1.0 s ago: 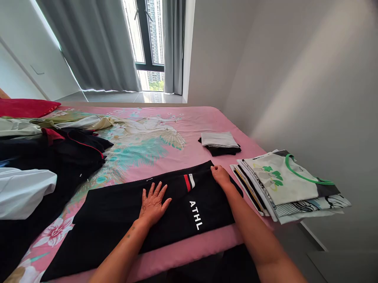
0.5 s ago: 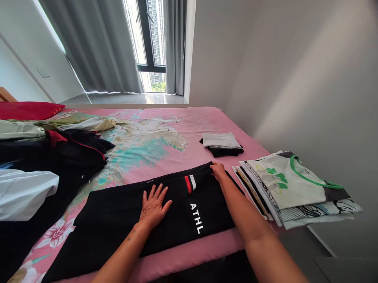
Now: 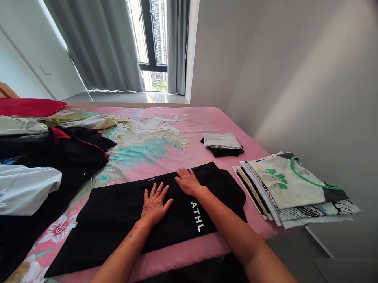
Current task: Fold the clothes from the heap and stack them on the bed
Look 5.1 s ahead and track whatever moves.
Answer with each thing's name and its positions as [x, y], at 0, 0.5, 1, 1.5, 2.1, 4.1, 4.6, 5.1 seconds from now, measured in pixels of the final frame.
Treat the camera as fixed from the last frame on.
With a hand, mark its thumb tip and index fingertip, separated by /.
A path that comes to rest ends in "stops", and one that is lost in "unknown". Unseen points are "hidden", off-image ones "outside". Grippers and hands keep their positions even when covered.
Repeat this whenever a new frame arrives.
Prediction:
black collared shirt with ATHL print: [152, 215] [152, 215] [152, 215] [152, 215] [152, 215] [204, 192] stops
left hand: [171, 199]/[169, 185] [173, 203]/[169, 188] [158, 204]/[160, 193] [103, 209]/[106, 200] [72, 253]/[77, 229] [221, 183]/[215, 174] [220, 186]/[215, 174] [217, 185]/[214, 175]
right hand: [179, 175]/[179, 169] [190, 172]/[195, 165] unknown

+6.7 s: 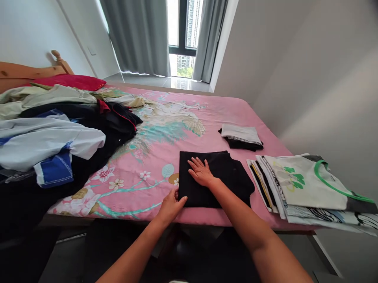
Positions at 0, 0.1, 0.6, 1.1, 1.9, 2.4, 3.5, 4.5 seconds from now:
black collared shirt with ATHL print: [213, 179] [213, 179] [211, 180] [207, 182] [183, 163] [180, 181] stops
left hand: [186, 196]/[183, 189] [187, 196]/[184, 193] [187, 200]/[184, 195] [182, 198]/[183, 193] [154, 183]/[165, 178] [143, 210]/[155, 200] [174, 167]/[172, 157] [166, 160]/[160, 153]
right hand: [190, 170]/[189, 161] [188, 170]/[187, 162] [187, 162]/[182, 154] [192, 157]/[189, 154] [213, 180]/[202, 174] [220, 206]/[207, 198] [189, 163]/[193, 156] [195, 161]/[203, 156]

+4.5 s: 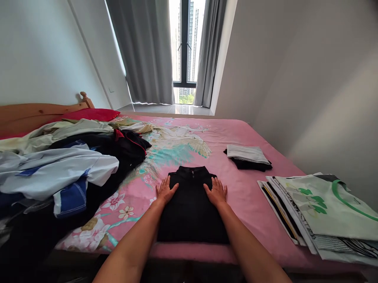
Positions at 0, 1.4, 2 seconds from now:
left hand: [177, 183]/[170, 176] [136, 225]/[136, 212] [134, 232]/[137, 215]
right hand: [206, 183]/[213, 177] [247, 221]/[249, 211] [251, 224]/[249, 214]

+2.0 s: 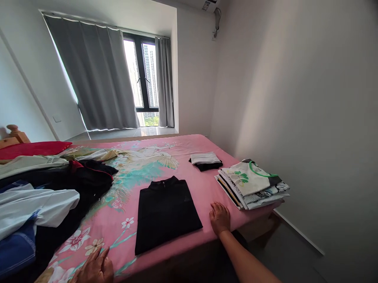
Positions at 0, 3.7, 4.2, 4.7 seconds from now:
right hand: [214, 211]/[212, 205] [274, 209]/[268, 209] [268, 192]/[262, 195] [267, 190]/[266, 190]

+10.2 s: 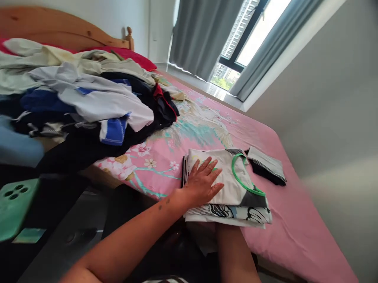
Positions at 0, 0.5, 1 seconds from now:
stack of folded shirts with green-collared top: [224, 186] [218, 181] [221, 183]
left hand: [221, 184]/[222, 170] [218, 172]/[215, 158] [226, 177]/[220, 161]

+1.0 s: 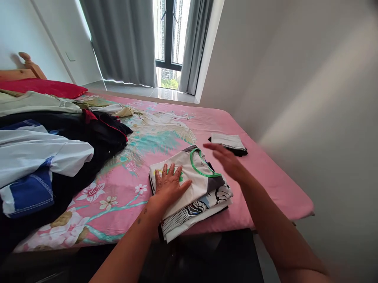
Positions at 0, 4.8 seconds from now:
black collared shirt with ATHL print: [192, 215] [271, 187]
stack of folded shirts with green-collared top: [188, 189] [282, 172]
left hand: [190, 180]/[182, 167] [272, 165]/[260, 165]

